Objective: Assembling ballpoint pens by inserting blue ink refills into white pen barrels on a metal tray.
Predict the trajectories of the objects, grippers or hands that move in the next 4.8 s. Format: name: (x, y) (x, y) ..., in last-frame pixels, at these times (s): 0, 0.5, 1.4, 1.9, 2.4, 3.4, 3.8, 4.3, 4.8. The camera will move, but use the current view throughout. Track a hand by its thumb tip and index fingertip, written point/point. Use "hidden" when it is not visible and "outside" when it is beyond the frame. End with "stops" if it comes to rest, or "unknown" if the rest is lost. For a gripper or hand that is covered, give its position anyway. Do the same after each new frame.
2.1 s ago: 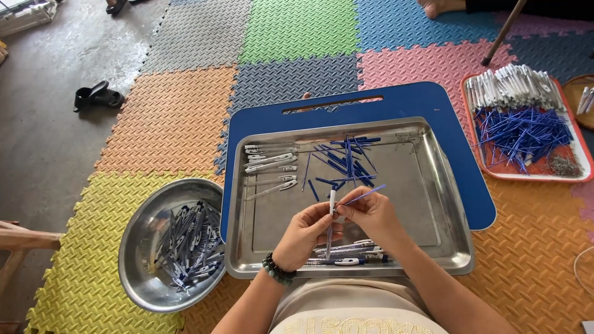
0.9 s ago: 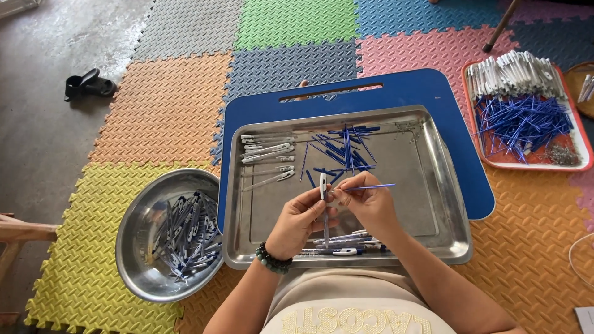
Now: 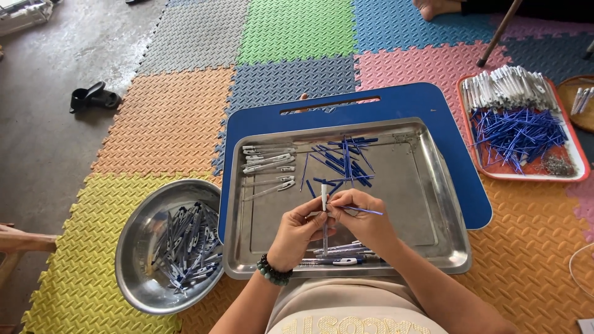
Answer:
white and clear pen barrel: (325, 219) (321, 223) (326, 243) (328, 242) (316, 236) (311, 243) (284, 188) (279, 186) (273, 191)
thin blue ink refill: (358, 210) (356, 181) hidden hidden hidden hidden hidden hidden hidden
thin blue ink refill: hidden hidden hidden hidden hidden (346, 200) (405, 147) (415, 126) (402, 129)
dark blue pen plunger: hidden hidden (370, 179) (359, 201) stops
left hand: (324, 216)/(325, 198) (320, 216)/(322, 201) (328, 239)/(336, 220) (328, 229)/(339, 218) (321, 217)/(328, 222) (319, 219)/(326, 223) (290, 198)/(290, 178) (283, 192)/(287, 182) (348, 251)/(350, 243)
right hand: (329, 211)/(334, 207) (350, 203)/(357, 169) (379, 167)/(372, 163) (337, 203)/(325, 209) (337, 207)/(324, 214) (347, 201)/(340, 198) (394, 151)/(397, 149) (409, 128)/(410, 128) (401, 137)/(406, 135)

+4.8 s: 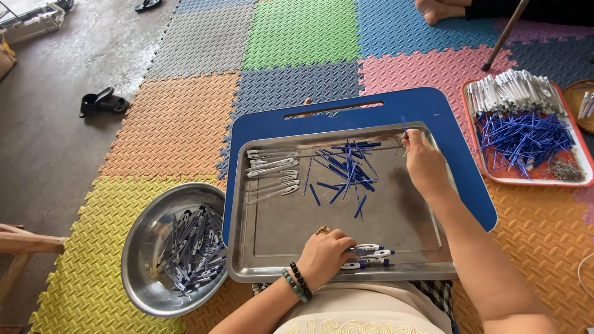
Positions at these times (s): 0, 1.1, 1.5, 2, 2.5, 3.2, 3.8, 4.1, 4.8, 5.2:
white and clear pen barrel: (353, 249) (334, 222) (337, 222) (337, 221) (333, 227) (342, 229) (331, 247) (335, 251) (326, 245) (330, 248)
thin blue ink refill: (406, 133) (375, 206) (372, 215) (369, 217) (373, 216) (382, 209) (384, 187) hidden hidden hidden
left hand: (351, 255)/(354, 246) (335, 222)/(332, 199) (337, 223)/(334, 199) (338, 223)/(333, 198) (333, 225)/(336, 204) (342, 235)/(351, 220) (334, 241)/(336, 214) (337, 239)/(344, 222) (330, 226)/(339, 225) (333, 229)/(340, 225)
right hand: (405, 141)/(409, 139) (340, 212)/(346, 208) (341, 218)/(346, 213) (339, 217)/(343, 214) (343, 221)/(347, 216) (356, 207)/(349, 207) (363, 190)/(370, 172) (357, 196)/(362, 175) (346, 214)/(336, 217) (352, 208)/(340, 209)

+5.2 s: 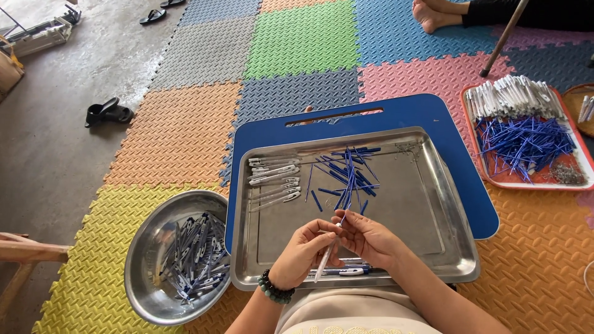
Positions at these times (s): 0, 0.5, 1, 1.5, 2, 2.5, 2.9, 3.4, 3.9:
white and clear pen barrel: (327, 253) (322, 253) (292, 213) (280, 203) (275, 204) stops
white and clear pen barrel: hidden hidden (359, 259) (359, 259) (363, 258) (359, 258) (332, 221) (334, 237) (332, 232)
thin blue ink refill: (343, 220) (352, 213) (400, 174) (433, 141) (434, 142) (386, 183) (392, 183) (368, 195) (370, 208)
left hand: (331, 235)/(338, 230) (329, 234)/(337, 228) (300, 213)/(303, 203) (288, 209)/(291, 200) (353, 271)/(356, 258) (348, 263)/(355, 254) (327, 234)/(334, 212) (338, 234)/(343, 218) (331, 231)/(329, 207)
right hand: (350, 213)/(337, 214) (356, 209)/(349, 207) (409, 167)/(408, 165) (433, 141)/(432, 139) (431, 141)/(434, 142) (373, 193)/(372, 190) (371, 195)/(376, 188) (351, 213)/(353, 204) (344, 216)/(347, 212)

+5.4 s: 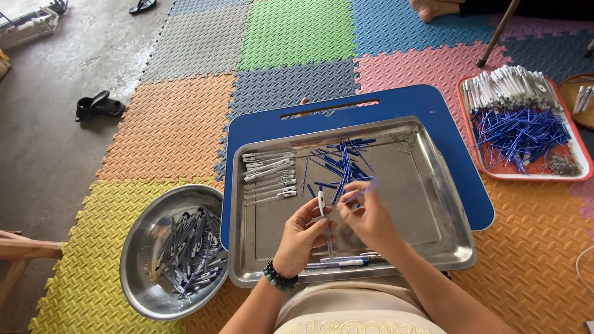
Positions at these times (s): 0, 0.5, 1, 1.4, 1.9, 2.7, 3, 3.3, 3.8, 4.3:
white and clear pen barrel: (326, 222) (333, 237) (332, 238) (326, 251) (329, 248) (315, 246) (311, 245) (310, 246) (278, 209) (270, 207)
thin blue ink refill: hidden hidden hidden hidden hidden (339, 216) (343, 212) (347, 210) (407, 153) (410, 144)
dark blue pen plunger: hidden (343, 207) (345, 205) (366, 186) hidden hidden hidden hidden hidden hidden
left hand: (326, 223)/(323, 198) (336, 237)/(342, 216) (334, 239)/(341, 218) (330, 249)/(341, 230) (328, 235)/(335, 222) (323, 224)/(330, 226) (320, 224)/(325, 227) (322, 226)/(327, 227) (286, 210)/(290, 203) (340, 252)/(342, 244)
right hand: (342, 210)/(348, 189) (345, 200)/(342, 205) (346, 202)/(343, 205) (377, 175)/(371, 168) (339, 209)/(325, 216) (346, 206)/(331, 206) (348, 207)/(339, 207) (351, 206)/(343, 206) (406, 147)/(404, 149) (406, 148)/(403, 142)

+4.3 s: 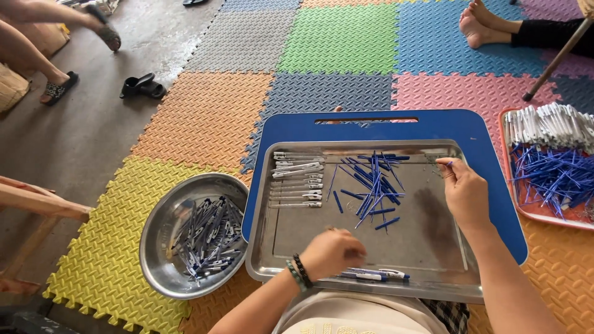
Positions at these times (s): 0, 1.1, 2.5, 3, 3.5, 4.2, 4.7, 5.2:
white and clear pen barrel: (355, 275) (346, 222) (355, 230) (352, 238) (357, 244) (341, 241) (338, 238) (332, 222)
thin blue ink refill: (447, 164) (423, 200) (390, 229) (398, 214) (412, 211) (427, 192) (395, 196) (382, 218)
dark blue pen plunger: hidden hidden hidden hidden (379, 214) (392, 199) hidden hidden
left hand: (360, 262)/(363, 255) (344, 216)/(350, 207) (352, 226)/(358, 212) (352, 237)/(358, 219) (355, 250)/(369, 234) (341, 237)/(349, 222) (338, 225)/(344, 209) (336, 215)/(350, 214)
right hand: (443, 168)/(441, 162) (403, 198)/(400, 198) (361, 223)/(371, 226) (375, 217)/(373, 206) (389, 203)/(379, 204) (403, 179)/(400, 186) (379, 190)/(375, 192) (361, 213)/(352, 217)

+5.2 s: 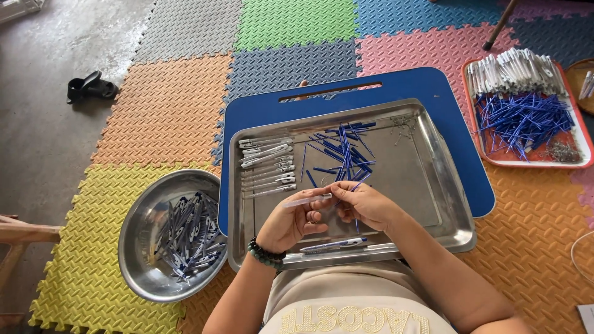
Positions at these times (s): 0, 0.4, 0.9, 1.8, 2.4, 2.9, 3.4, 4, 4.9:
white and clear pen barrel: (307, 199) (266, 180) (272, 180) hidden hidden hidden hidden hidden hidden
white and clear pen barrel: (334, 244) (334, 244) (334, 244) (332, 216) (334, 221) (333, 218) (336, 220) (331, 212) (329, 210)
thin blue ink refill: (355, 188) (395, 154) hidden hidden hidden hidden hidden hidden hidden
thin blue ink refill: (356, 219) (356, 219) (357, 209) (373, 180) (367, 185) (375, 187) (372, 189) (375, 192) (365, 208)
left hand: (309, 192)/(324, 189) (268, 183)/(268, 173) (278, 183)/(278, 171) (326, 221)/(331, 209) (331, 215)/(334, 199) (329, 211)/(333, 194) (335, 217)/(335, 195) (328, 210)/(327, 188) (327, 212)/(322, 189)
right hand: (334, 187)/(326, 191) (378, 149)/(373, 151) (349, 206)/(361, 203) (357, 193)/(362, 190) (346, 199)/(346, 197) (346, 206)/(347, 199) (344, 209)/(345, 201) (340, 203)/(343, 197) (333, 205)/(332, 202)

